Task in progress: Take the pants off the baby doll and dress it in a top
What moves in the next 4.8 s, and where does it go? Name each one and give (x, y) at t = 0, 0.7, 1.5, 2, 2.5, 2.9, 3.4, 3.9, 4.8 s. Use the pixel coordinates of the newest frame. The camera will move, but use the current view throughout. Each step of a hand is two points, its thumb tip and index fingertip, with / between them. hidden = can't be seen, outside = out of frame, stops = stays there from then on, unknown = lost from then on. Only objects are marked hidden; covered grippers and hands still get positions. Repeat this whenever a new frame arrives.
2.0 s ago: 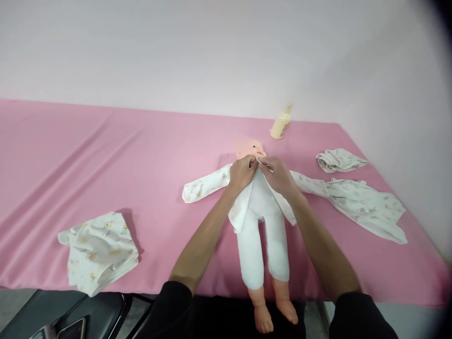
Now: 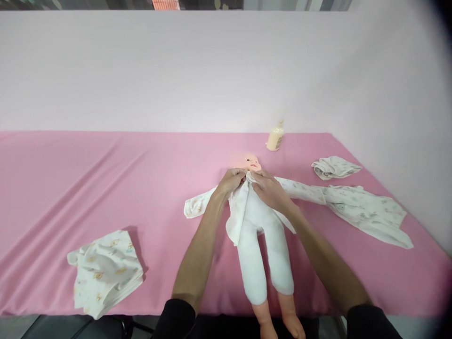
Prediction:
white patterned baby top: (249, 195) (254, 194) (262, 198) stops
left hand: (248, 173)/(247, 180) (241, 182)/(241, 182) (255, 184)/(256, 186) (256, 182)/(258, 185) (258, 179)/(256, 185) (259, 184)/(258, 188) (257, 189)/(259, 190) (251, 183)/(252, 181) (252, 181)/(252, 187)
right hand: (256, 184)/(249, 176) (271, 187)/(276, 190) (267, 183)/(277, 190) (267, 184)/(273, 192) (265, 187)/(257, 190) (264, 188)/(254, 187) (266, 188)/(264, 195) (263, 185)/(264, 192) (266, 184)/(274, 189)

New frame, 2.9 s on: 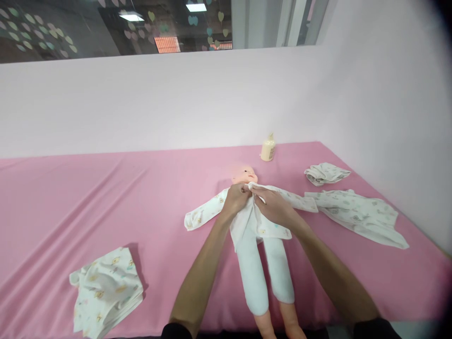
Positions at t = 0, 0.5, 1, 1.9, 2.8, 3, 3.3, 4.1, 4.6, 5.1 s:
left hand: (253, 193)/(252, 197) (252, 197)/(253, 199) (245, 192)/(246, 190) (246, 191)/(246, 196) (251, 192)/(252, 194) (250, 191)/(251, 194) (250, 190)/(251, 194) (249, 191)/(251, 192) (245, 189)/(245, 193) (245, 187)/(242, 193)
right hand: (257, 196)/(248, 196) (259, 196)/(258, 203) (256, 194)/(258, 200) (259, 192)/(266, 196) (257, 190)/(262, 197) (258, 191)/(265, 198) (258, 189)/(259, 198) (252, 192)/(245, 186) (253, 197)/(241, 187) (252, 200)/(245, 186)

